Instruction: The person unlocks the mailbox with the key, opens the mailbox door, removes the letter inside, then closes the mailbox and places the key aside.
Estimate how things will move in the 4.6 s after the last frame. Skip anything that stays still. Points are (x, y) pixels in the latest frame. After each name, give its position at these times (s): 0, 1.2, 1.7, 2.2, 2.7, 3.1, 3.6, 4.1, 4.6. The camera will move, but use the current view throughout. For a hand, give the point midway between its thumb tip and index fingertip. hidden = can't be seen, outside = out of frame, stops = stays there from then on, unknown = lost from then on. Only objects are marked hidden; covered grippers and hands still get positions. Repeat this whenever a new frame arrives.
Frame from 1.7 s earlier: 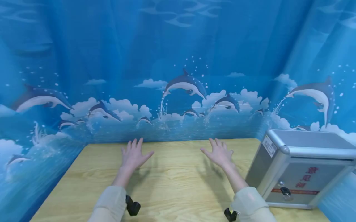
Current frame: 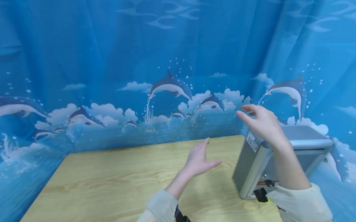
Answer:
silver metal mailbox: (274, 162) (279, 161) (279, 161) (279, 161) (278, 162) (275, 162) (263, 157) (248, 152) (230, 149)
black-headed key: (269, 183) (269, 183) (269, 183) (269, 183) (267, 184) (264, 184) (252, 178) (237, 174) (222, 170)
left hand: (215, 148) (248, 160) (250, 162) (251, 160) (251, 160) (248, 161) (237, 156) (224, 152) (208, 149)
right hand: (240, 109) (310, 121) (312, 127) (311, 127) (307, 130) (305, 129) (288, 125) (274, 116) (255, 112)

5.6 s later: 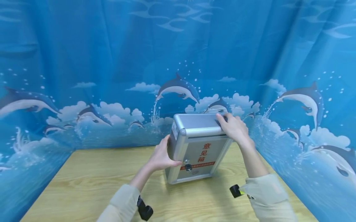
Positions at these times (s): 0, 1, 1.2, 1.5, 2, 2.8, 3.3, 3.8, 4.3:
silver metal mailbox: (198, 148) (181, 147) stops
black-headed key: (189, 167) (170, 165) (169, 166) (168, 165) stops
left hand: (177, 148) (158, 148) (157, 148) (156, 148) (155, 148) (152, 148) (148, 135) (156, 125) (165, 128)
right hand: (221, 113) (198, 114) (197, 114) (196, 114) (194, 114) (196, 119) (196, 140) (179, 161) (168, 167)

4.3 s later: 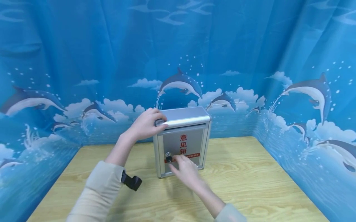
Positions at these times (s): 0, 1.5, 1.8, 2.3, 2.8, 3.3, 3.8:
black-headed key: (169, 159) (169, 158) (169, 156) (170, 157) (169, 157) (172, 162) (182, 173)
right hand: (170, 162) (168, 158) (168, 156) (168, 157) (168, 158) (171, 164) (180, 173)

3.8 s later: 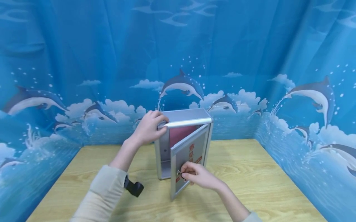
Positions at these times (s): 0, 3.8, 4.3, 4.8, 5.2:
pink envelope: (180, 135) (181, 163) (177, 167) (169, 177) (173, 183)
left hand: (167, 125) (178, 155) (177, 164) (178, 175) (180, 186)
right hand: (181, 175) (241, 165) unknown

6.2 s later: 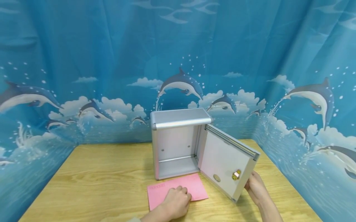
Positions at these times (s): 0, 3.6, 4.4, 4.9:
black-headed key: hidden hidden (222, 189) (206, 186)
left hand: (188, 202) (165, 126) stops

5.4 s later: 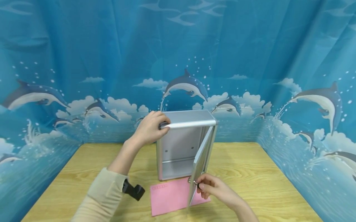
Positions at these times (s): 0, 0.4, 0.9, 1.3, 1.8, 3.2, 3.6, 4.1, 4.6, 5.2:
black-headed key: (199, 186) (191, 182) (183, 176) (178, 171) (176, 168) (173, 160) stops
right hand: (198, 186) (190, 182) (181, 177) (177, 171) (175, 169) (170, 163) stops

